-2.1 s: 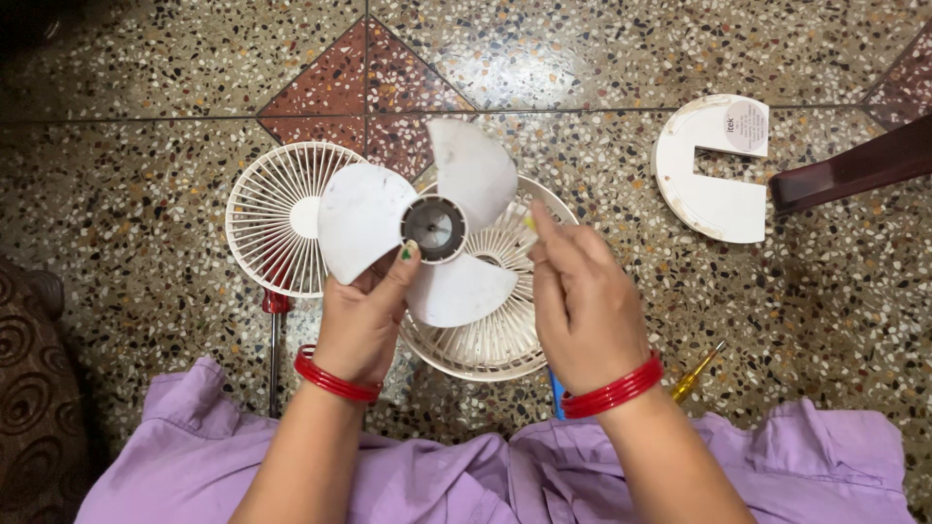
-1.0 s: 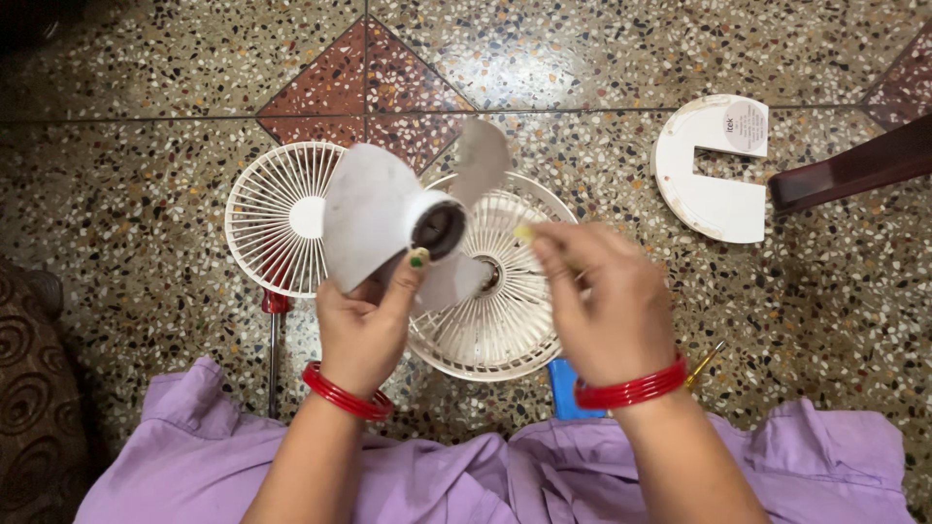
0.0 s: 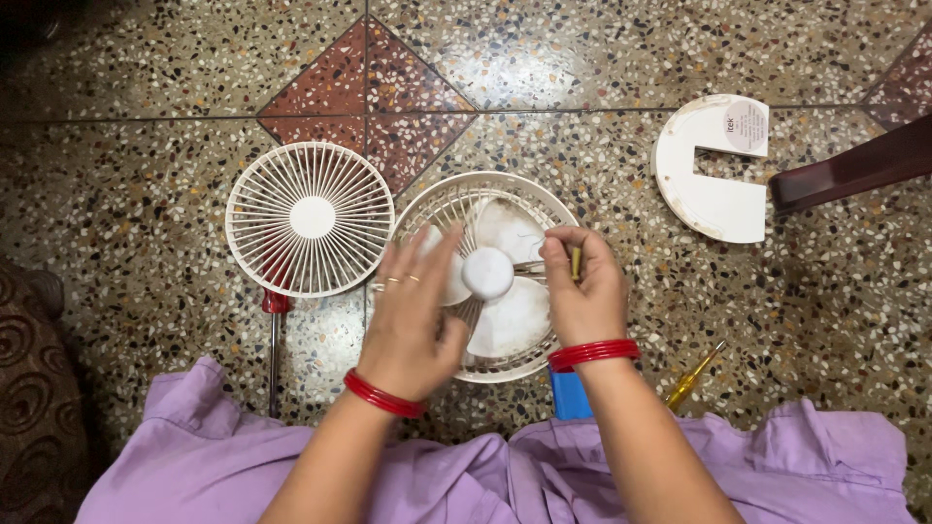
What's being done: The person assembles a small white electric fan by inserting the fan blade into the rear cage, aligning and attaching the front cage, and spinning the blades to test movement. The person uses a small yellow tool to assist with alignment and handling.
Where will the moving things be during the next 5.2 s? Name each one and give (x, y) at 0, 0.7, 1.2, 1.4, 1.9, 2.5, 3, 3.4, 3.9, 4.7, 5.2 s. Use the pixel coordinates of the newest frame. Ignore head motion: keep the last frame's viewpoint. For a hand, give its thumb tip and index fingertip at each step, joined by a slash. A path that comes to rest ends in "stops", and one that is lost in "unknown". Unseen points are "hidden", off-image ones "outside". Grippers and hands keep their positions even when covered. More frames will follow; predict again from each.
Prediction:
round white front fan grille: (310, 218) (310, 218) (310, 218) (313, 213) (229, 192) (245, 228) (257, 229) (261, 229) (269, 225) stops
small thin yellow tool: (575, 262) (585, 281) (593, 295) (596, 301) hidden hidden (606, 275) (593, 275) hidden hidden hidden
left hand: (447, 318)/(450, 226) (404, 259)/(394, 222) (307, 279)/(320, 288) (309, 267)/(320, 261) (198, 263)/(197, 249) (233, 281)/(219, 264) (246, 280)/(228, 269) (251, 279)/(232, 269) (258, 275)/(234, 266) stops
right hand: (548, 237)/(549, 229) (486, 295)/(486, 258) (529, 276)/(547, 245) (557, 301)/(566, 273) (547, 298)/(549, 253) (572, 293)/(565, 264) (594, 267)/(590, 247) (582, 272)/(582, 252) (542, 295)/(546, 255) (521, 294)/(528, 248) (516, 285)/(525, 251)

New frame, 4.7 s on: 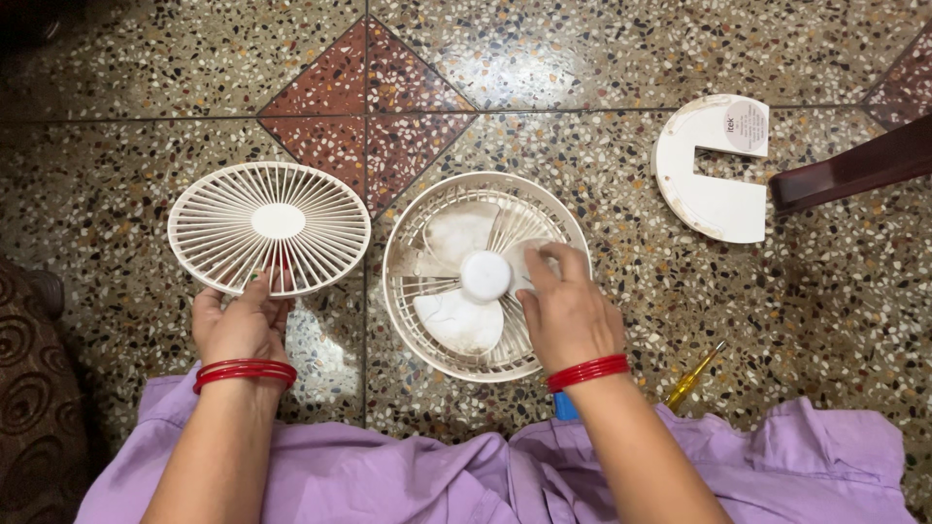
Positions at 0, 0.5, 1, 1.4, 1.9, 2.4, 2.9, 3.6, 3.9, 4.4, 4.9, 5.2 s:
right hand: (522, 295)/(529, 249) (518, 286)/(526, 252) (540, 275)/(560, 254) (550, 282)/(561, 277) (518, 300)/(530, 260) (522, 298)/(529, 278) (516, 280)/(544, 298) (546, 271)/(561, 264) (546, 272)/(562, 249) (509, 304)/(524, 255) (473, 333)/(490, 277) (539, 273)/(555, 246)

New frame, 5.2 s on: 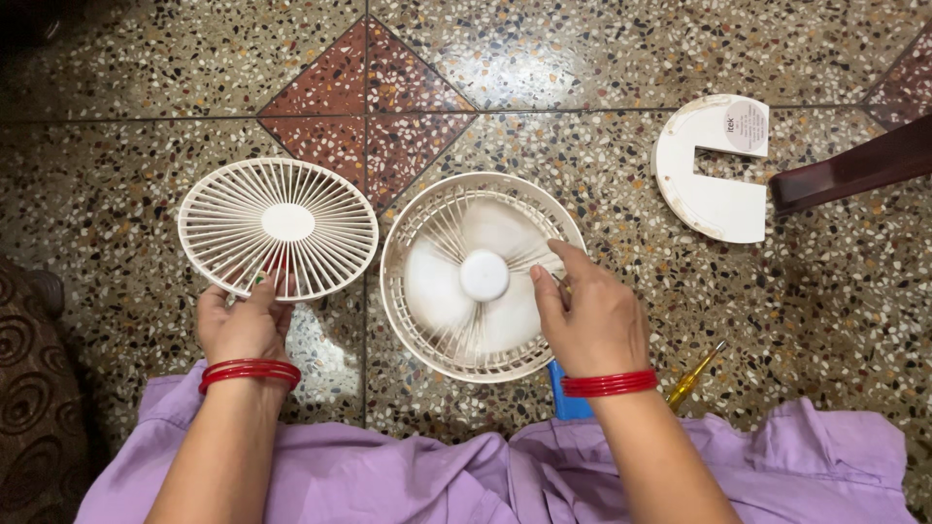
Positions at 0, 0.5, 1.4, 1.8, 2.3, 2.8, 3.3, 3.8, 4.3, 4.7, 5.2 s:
small thin yellow tool: hidden (558, 279) hidden hidden hidden hidden hidden hidden hidden hidden (539, 292)
right hand: (539, 273)/(555, 246) (533, 273)/(570, 217) (518, 297)/(544, 240) (508, 311)/(527, 281) (541, 275)/(533, 245) (517, 306)/(535, 293) (552, 276)/(563, 254) (549, 274)/(587, 218) (549, 274)/(577, 224) (548, 279)/(574, 229) (511, 309)/(539, 240)

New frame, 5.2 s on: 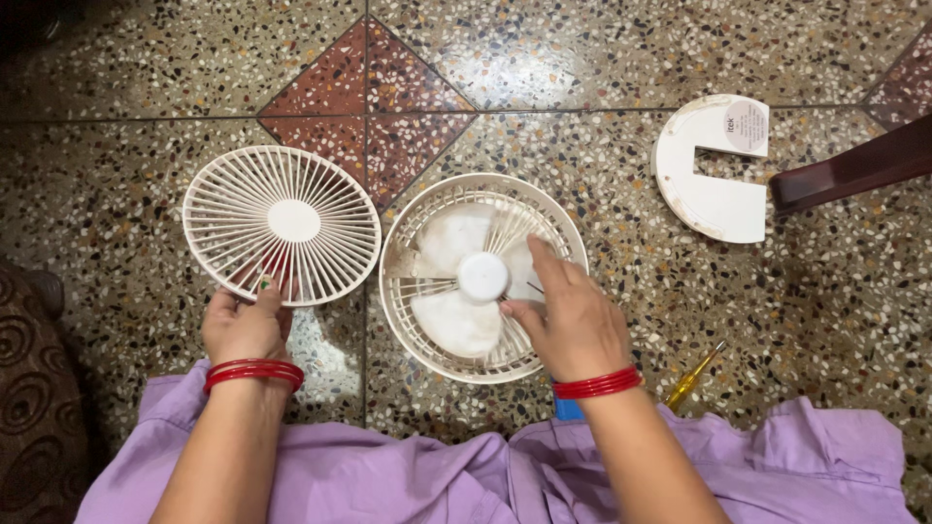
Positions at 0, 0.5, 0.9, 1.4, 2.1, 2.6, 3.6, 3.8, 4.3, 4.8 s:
small thin yellow tool: (539, 293) (533, 334) hidden hidden hidden hidden hidden hidden (559, 291) hidden
right hand: (511, 309)/(539, 240) (518, 344)/(523, 253) (536, 293)/(540, 228) (511, 311)/(523, 254) (469, 385)/(461, 331) (546, 283)/(549, 254) (511, 293)/(519, 246) (521, 291)/(503, 239) (524, 281)/(561, 216) (540, 285)/(538, 236)

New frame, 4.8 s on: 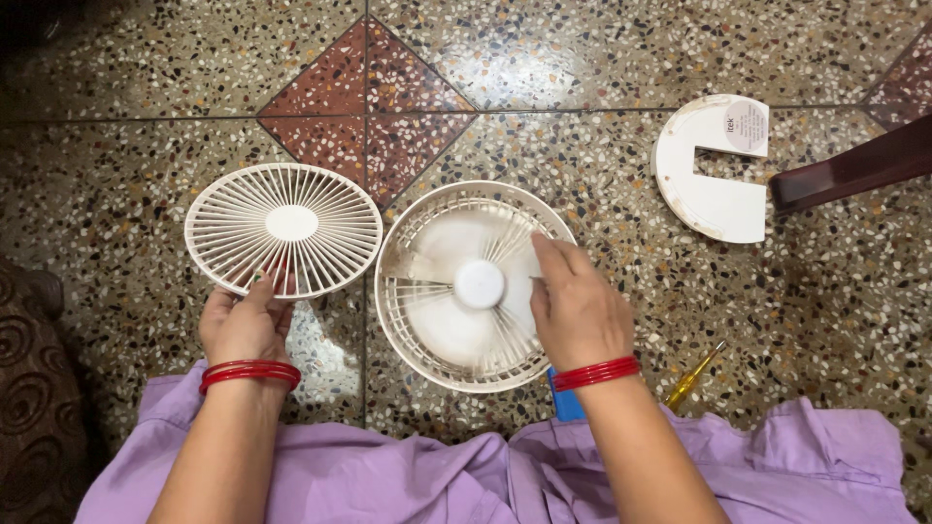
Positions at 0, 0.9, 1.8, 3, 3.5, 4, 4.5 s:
round white front fan grille: (288, 226) (290, 226) (292, 226) (292, 225) (277, 169) (336, 225) (275, 242)
left hand: (265, 275)/(255, 262) (268, 277)/(258, 262) (269, 278)/(258, 262) (268, 278)/(258, 264) (245, 266)/(234, 238) (197, 283)/(237, 259) (146, 257)/(210, 212)
right hand: (540, 284)/(538, 235) (476, 321)/(497, 288) (536, 273)/(544, 250) (531, 278)/(540, 254) (534, 292)/(557, 232) (356, 277)/(342, 258) (358, 228)/(379, 192)

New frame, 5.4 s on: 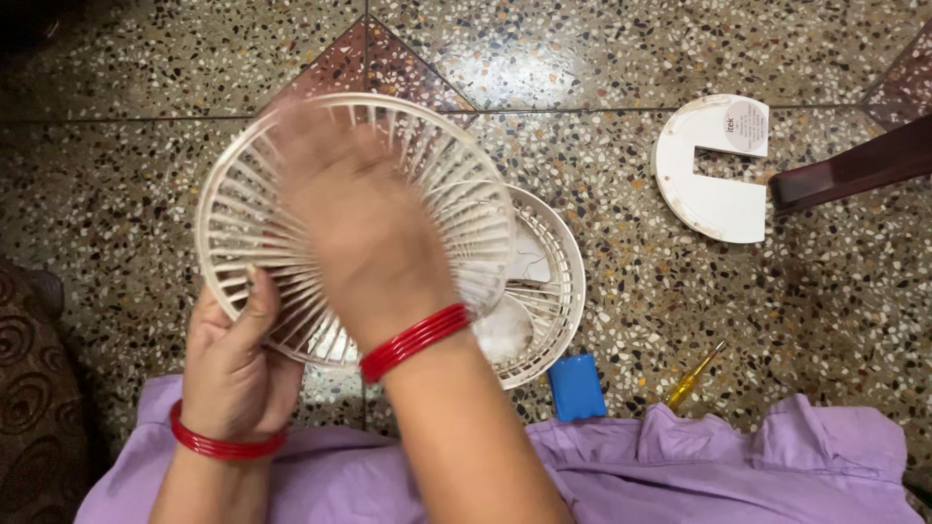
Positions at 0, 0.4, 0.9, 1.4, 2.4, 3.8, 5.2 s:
round white front fan grille: (354, 233) (309, 205) (320, 242) (318, 224) (337, 227) (323, 225) (342, 240)
small thin yellow tool: hidden hidden (478, 242) (447, 170) hidden hidden (297, 270)
left hand: (262, 274)/(266, 233) (303, 294)/(275, 277) (218, 239)/(246, 216) (205, 253)/(224, 229) (221, 254)/(229, 241) (213, 255)/(205, 243) (226, 262)/(229, 243)
right hand: (326, 197)/(308, 112) (298, 204)/(350, 141) (432, 233)/(431, 159) (457, 203)/(467, 151) (397, 238)/(386, 223) (398, 238)/(383, 203) (338, 291)/(305, 271)

